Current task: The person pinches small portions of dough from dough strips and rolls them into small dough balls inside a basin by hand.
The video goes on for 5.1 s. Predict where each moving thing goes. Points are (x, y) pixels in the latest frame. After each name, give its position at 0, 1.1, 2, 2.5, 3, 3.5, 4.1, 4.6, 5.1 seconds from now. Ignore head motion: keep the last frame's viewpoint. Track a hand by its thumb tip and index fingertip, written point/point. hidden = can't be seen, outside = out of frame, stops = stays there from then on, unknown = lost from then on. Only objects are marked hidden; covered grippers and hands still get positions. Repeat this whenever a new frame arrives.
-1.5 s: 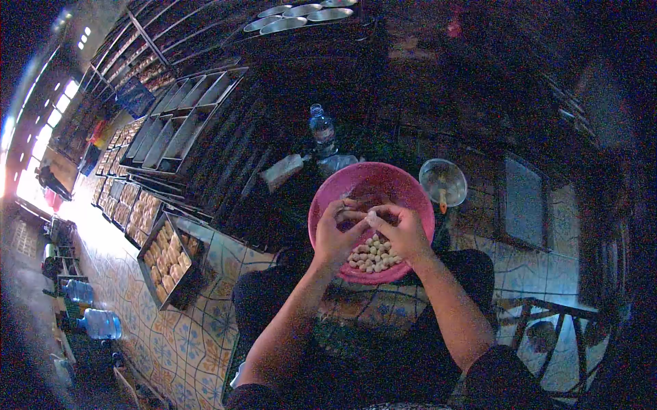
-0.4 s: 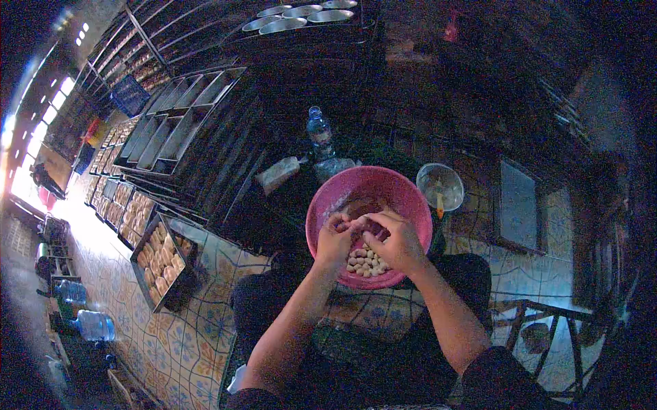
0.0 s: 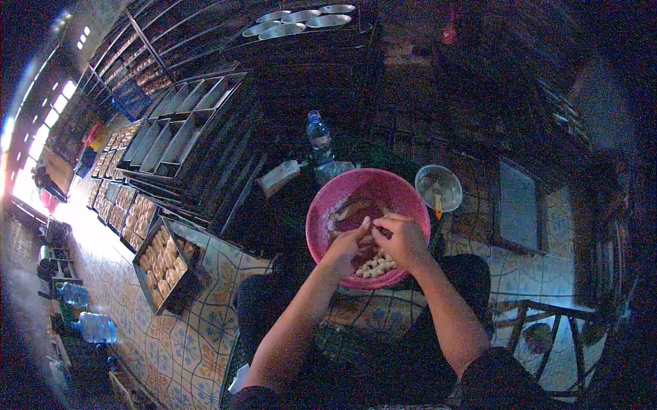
small dough piece: (371, 225) hidden (370, 222) (371, 230) (369, 231) (388, 215) (378, 232) (381, 228) (383, 227)
left hand: (370, 215)/(377, 228) (344, 224)/(343, 214) (371, 228)/(365, 215) (371, 229)/(370, 224) (364, 233)/(362, 225) (337, 221)/(341, 215) (346, 219)/(346, 215) (375, 231)/(372, 223) (384, 228)/(379, 225)
right hand: (378, 228)/(379, 222) (389, 221)/(386, 215) (376, 230)/(373, 212) (376, 237)/(377, 224) (377, 235)/(376, 225) (386, 213)/(391, 216) (379, 229)/(383, 228) (382, 226)/(383, 202) (384, 231)/(386, 200)

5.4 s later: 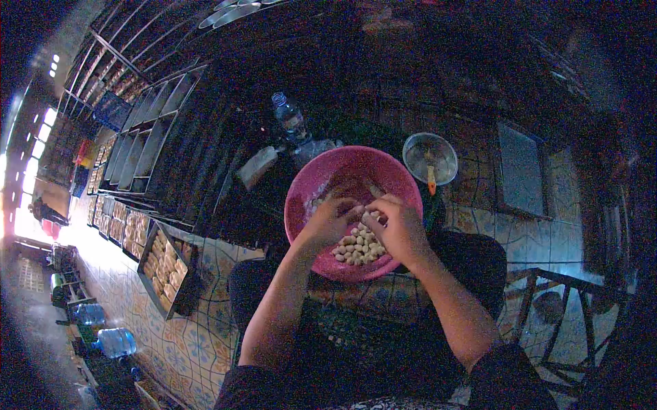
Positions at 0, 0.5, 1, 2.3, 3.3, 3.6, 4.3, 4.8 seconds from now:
small dough piece: (365, 213) (369, 211) (390, 199) (363, 206) (358, 199) (359, 205) (356, 204) (356, 196)
left hand: (359, 207)/(358, 207) (364, 208)/(362, 205) (356, 208)/(352, 205) (356, 204)/(352, 198) (350, 195)/(358, 194) (352, 197)/(347, 189) (353, 200)/(353, 197) (350, 195)/(344, 195)
right hand: (367, 217)/(372, 208) (372, 215)/(373, 203) (389, 195)/(418, 174) (369, 207)/(369, 198) (363, 203)/(362, 190) (359, 209)/(363, 193) (362, 208)/(360, 196) (361, 201)/(358, 194)

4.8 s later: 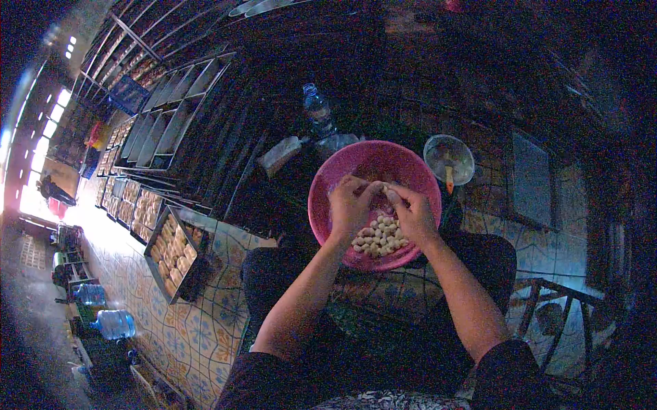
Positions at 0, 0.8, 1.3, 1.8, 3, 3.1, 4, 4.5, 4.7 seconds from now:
small dough piece: (383, 187) (380, 193) (380, 200) (397, 195) (380, 216) (372, 214) (371, 193) (377, 195) (376, 185)
left hand: (378, 184)/(371, 184) (376, 188)/(374, 188) (379, 195)/(371, 191) (361, 189)/(362, 181) (348, 200)/(346, 201) (345, 197)/(344, 195) (369, 192)/(367, 188) (377, 188)/(374, 186) (373, 180)/(370, 182)
right hand: (388, 191)/(385, 184) (383, 200)/(388, 184) (383, 207)/(386, 196) (393, 199)/(402, 202) (377, 215)/(380, 208) (373, 212)/(375, 205) (376, 199)/(377, 190) (381, 194)/(385, 178) (378, 189)/(384, 174)

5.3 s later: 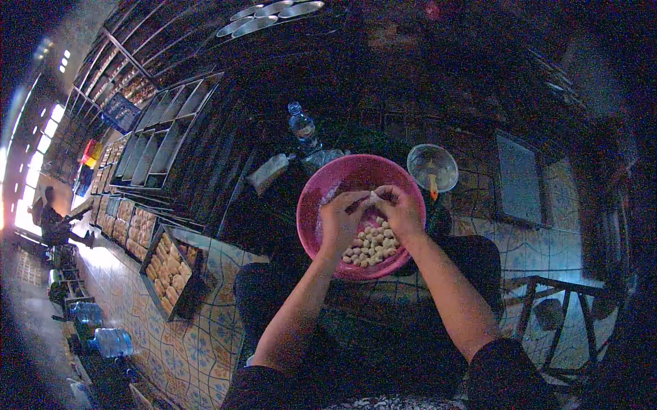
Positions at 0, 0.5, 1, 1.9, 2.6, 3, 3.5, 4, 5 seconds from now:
left hand: (368, 199)/(366, 192) (364, 202)/(365, 190) (363, 201)/(361, 192) (358, 188)/(354, 185) (365, 197)/(364, 191) (345, 195)/(337, 172) (340, 222)/(341, 220) (331, 228)/(331, 223) (337, 228)/(336, 220)
right hand: (373, 198)/(375, 190) (375, 193)/(377, 188) (374, 193)/(371, 183) (370, 202)/(369, 192) (373, 206)/(375, 192) (379, 193)/(387, 192) (360, 222)/(354, 212) (367, 228)/(365, 223) (379, 192)/(387, 194)

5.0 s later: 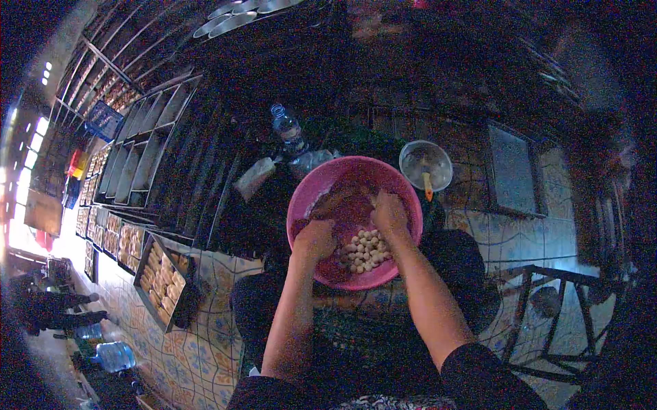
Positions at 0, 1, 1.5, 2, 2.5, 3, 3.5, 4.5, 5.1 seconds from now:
long dough strip: (371, 198) (365, 196) (362, 196) (362, 197) (346, 205) (346, 225) (358, 216) (368, 227) (353, 220)
left hand: (331, 236)/(329, 226) (336, 238)/(334, 229) (344, 217)/(346, 211) (359, 201)/(360, 195) (326, 182)/(342, 184) (325, 188)/(341, 200) (323, 186)/(343, 197) (355, 199)/(383, 209) (365, 228)/(359, 214)
right hand: (372, 195)/(380, 196) (368, 201)/(372, 196) (368, 189)/(377, 192) (383, 201)/(381, 188) (371, 203)/(367, 196) (360, 211)/(362, 212) (372, 219)/(368, 207) (371, 237)/(370, 215) (363, 218)/(362, 209)

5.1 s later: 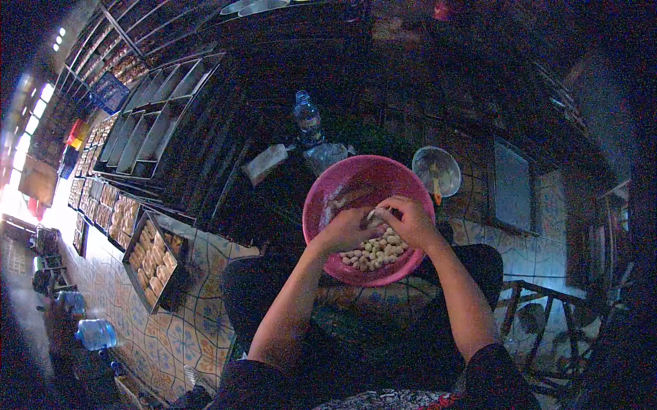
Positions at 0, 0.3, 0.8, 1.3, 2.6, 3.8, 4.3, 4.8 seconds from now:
long dough strip: (377, 214) (378, 220) (356, 223) (343, 231) (354, 211) (343, 223) (331, 240) (359, 225)
left hand: (381, 224)/(375, 210) (375, 235)/(370, 223) (359, 234)/(353, 213) (337, 238)/(331, 218) (356, 210)/(355, 204) (313, 199)/(332, 200) (298, 214)/(313, 220) (333, 215)/(346, 208)
right hand: (381, 214)/(380, 205) (376, 221)/(378, 212) (363, 222)/(356, 214) (351, 234)/(345, 218) (368, 210)/(368, 214) (356, 225)/(358, 231) (342, 244)/(340, 240) (365, 232)/(367, 224)

